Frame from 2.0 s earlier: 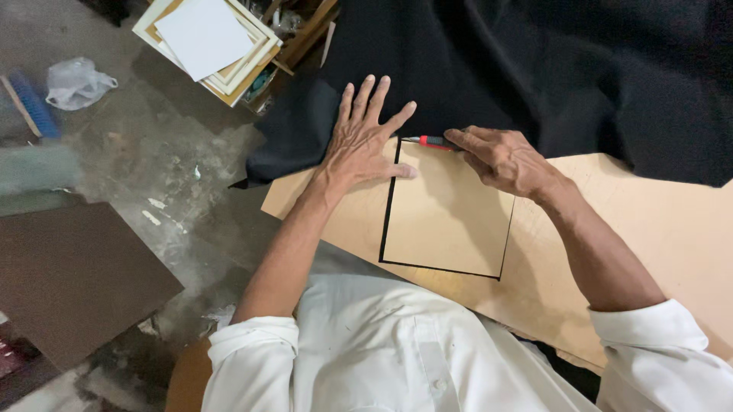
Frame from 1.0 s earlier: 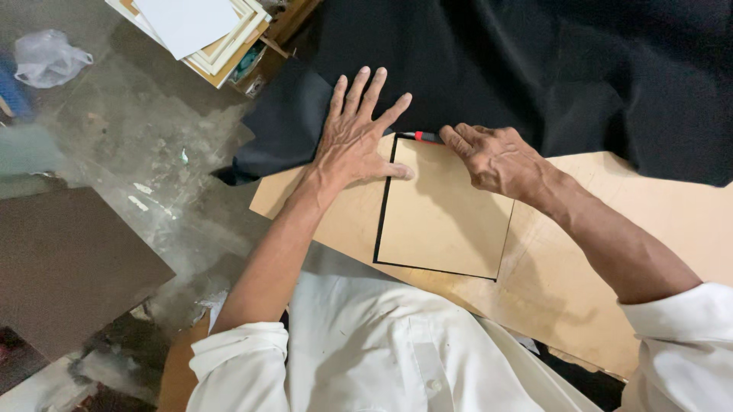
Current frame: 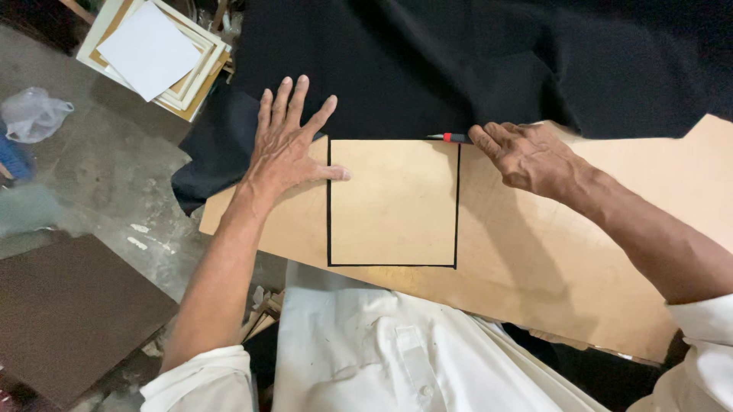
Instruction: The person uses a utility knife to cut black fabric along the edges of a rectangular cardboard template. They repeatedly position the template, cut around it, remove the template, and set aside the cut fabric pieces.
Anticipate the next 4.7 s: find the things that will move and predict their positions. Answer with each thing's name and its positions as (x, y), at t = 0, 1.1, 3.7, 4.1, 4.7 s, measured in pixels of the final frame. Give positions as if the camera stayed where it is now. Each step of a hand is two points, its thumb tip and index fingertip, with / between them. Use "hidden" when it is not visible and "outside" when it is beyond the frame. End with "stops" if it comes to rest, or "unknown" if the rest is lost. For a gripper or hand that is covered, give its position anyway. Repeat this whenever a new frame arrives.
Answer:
red and grey utility knife: (463, 138) (584, 190) stops
large black fabric sheet: (452, 69) (452, 69) outside (441, 39) (441, 39)
square cardboard template: (394, 203) (397, 203) hidden (335, 177) (438, 224)
square black fabric piece: hidden (397, 205) outside hidden hidden
left hand: (348, 183)/(334, 99) (355, 233)/(324, 199) unknown
right hand: (509, 156)/(478, 125) (521, 238)/(546, 211) outside outside (475, 240)/(483, 220)

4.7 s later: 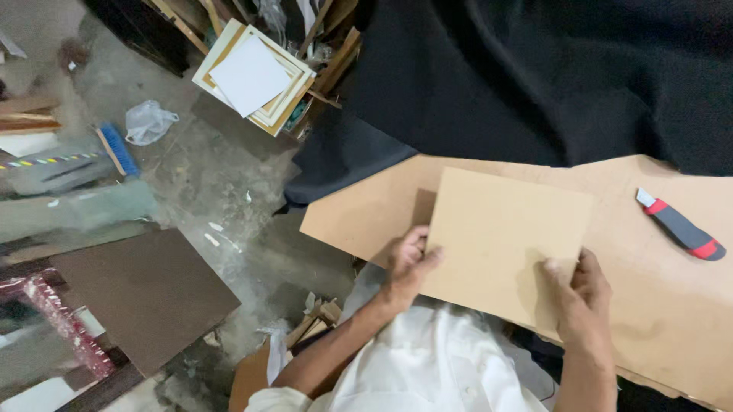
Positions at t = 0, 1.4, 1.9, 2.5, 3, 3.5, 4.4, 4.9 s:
large black fabric sheet: (527, 80) (527, 80) (527, 80) (527, 80) (450, 105) (444, 112) (452, 155) (452, 155)
square cardboard template: (506, 245) (605, 254) (605, 273) (584, 275) stops
left hand: (442, 250)/(440, 231) (387, 305)/(386, 287) (300, 162)/(296, 176) (317, 167)/(320, 180) (305, 204)/(285, 186) (321, 221)/(299, 216) (322, 247)/(300, 213) (341, 408)/(316, 409)
right hand: (549, 262)/(557, 243) (649, 279)/(663, 261) (669, 282)/(697, 260) (639, 143)/(692, 133) (613, 99)/(629, 91) unknown

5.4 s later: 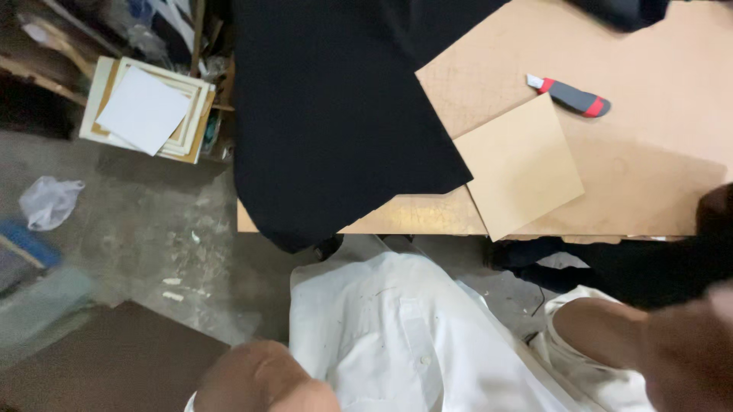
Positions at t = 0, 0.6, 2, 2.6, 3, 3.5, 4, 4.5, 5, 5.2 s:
large black fabric sheet: (344, 80) (344, 80) (344, 80) (344, 80) (344, 80) (344, 80) (344, 80) (344, 80) (344, 80) (348, 43)
square cardboard template: (520, 165) (534, 168) (393, 173) (405, 169) (400, 172) (400, 173) (360, 129) (364, 137) stops
left hand: outside (516, 237)/(488, 197) (364, 213)/(342, 192) (245, 211)/(226, 207) (243, 224)/(221, 216) (355, 235)/(332, 211) (313, 188)/(307, 155) (332, 181)/(315, 163) (332, 186)/(311, 167) (333, 187)/(313, 166)
right hand: (641, 340)/outside (547, 183)/(596, 160) (445, 171)/(454, 145) (445, 170)/(459, 142) (445, 172)/(458, 145) (448, 173)/(460, 144) (430, 141)/(426, 120) (442, 142)/(450, 113) (465, 197)/(474, 186) (447, 203)/(462, 177)

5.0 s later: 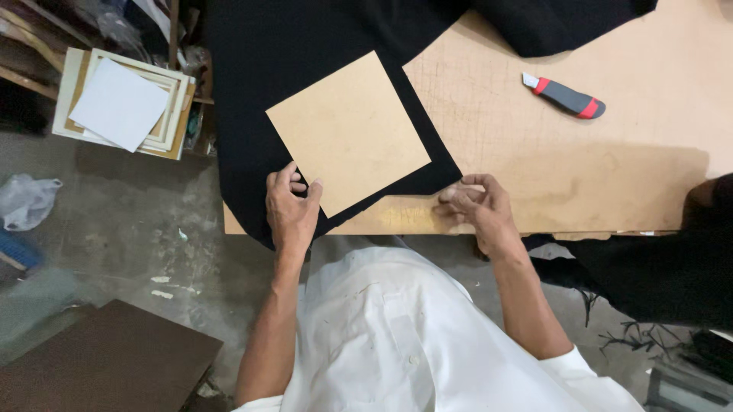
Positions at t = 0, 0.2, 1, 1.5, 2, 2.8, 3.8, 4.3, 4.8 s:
large black fabric sheet: (332, 29) (332, 37) (318, 31) (318, 31) (318, 31) (318, 31) outside outside (345, 27)
left hand: (319, 183)/(297, 163) (320, 184)/(299, 163) (321, 183)/(302, 163) (314, 186)/(302, 164) (322, 188)/(312, 168) (321, 179)/(309, 165) (307, 172)/(286, 164) (308, 174)/(285, 168) (310, 181)/(293, 167)
right hand: (453, 191)/(462, 180) (435, 198)/(450, 172) (448, 171)/(462, 140) (431, 160)/(442, 126) (437, 163)/(449, 128) (431, 160)/(444, 126) outside outside (386, 28)/outside

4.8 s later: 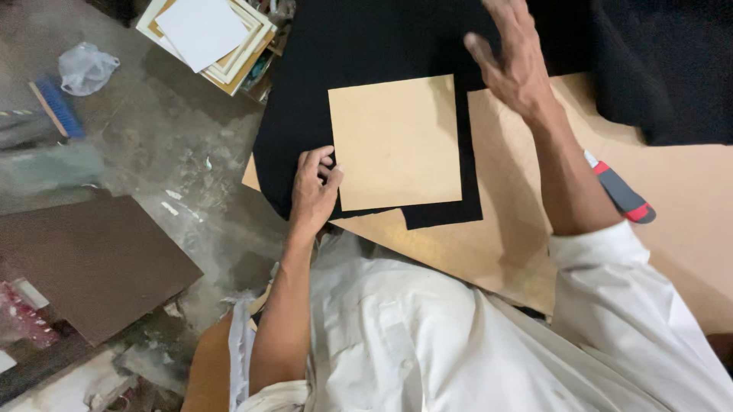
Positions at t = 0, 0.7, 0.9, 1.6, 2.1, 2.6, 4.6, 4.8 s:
large black fabric sheet: (435, 40) (478, 4) (496, 1) stops
square cardboard template: (395, 142) (395, 142) (395, 142) (395, 142) (398, 144) (401, 151) (642, 191) (642, 191)
left hand: (341, 168)/(332, 148) (255, 60)/(278, 95) (234, 58)/(241, 51) (324, 145)/(318, 134) (357, 183)/(344, 161) (346, 174)/(340, 141) (585, 221)/(581, 172) (425, 164)/(417, 123)
right hand: (474, 56)/(485, 18) (434, 194)/(453, 169) (433, 195)/(452, 170) (483, 188)/(495, 170) (454, 190)/(477, 164) (474, 186)/(487, 165) unknown

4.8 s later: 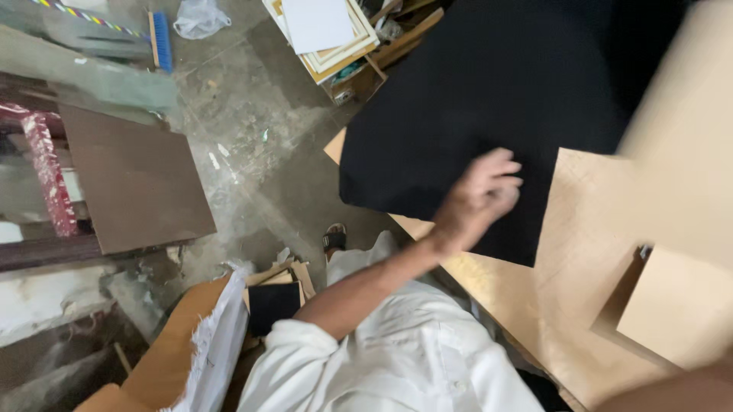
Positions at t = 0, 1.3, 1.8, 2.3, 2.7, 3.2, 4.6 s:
large black fabric sheet: (527, 92) (627, 66) (617, 42) (643, 75) (629, 60) (618, 102) (618, 102)
larger square cardboard template: hidden (543, 152) (543, 152) (543, 152) (543, 152) (543, 152) (484, 150)
left hand: (511, 196)/(509, 160) (394, 63)/(382, 51) (428, 47)/(408, 34) (485, 3)/(448, 17) outside outside (427, 153)/(420, 135)

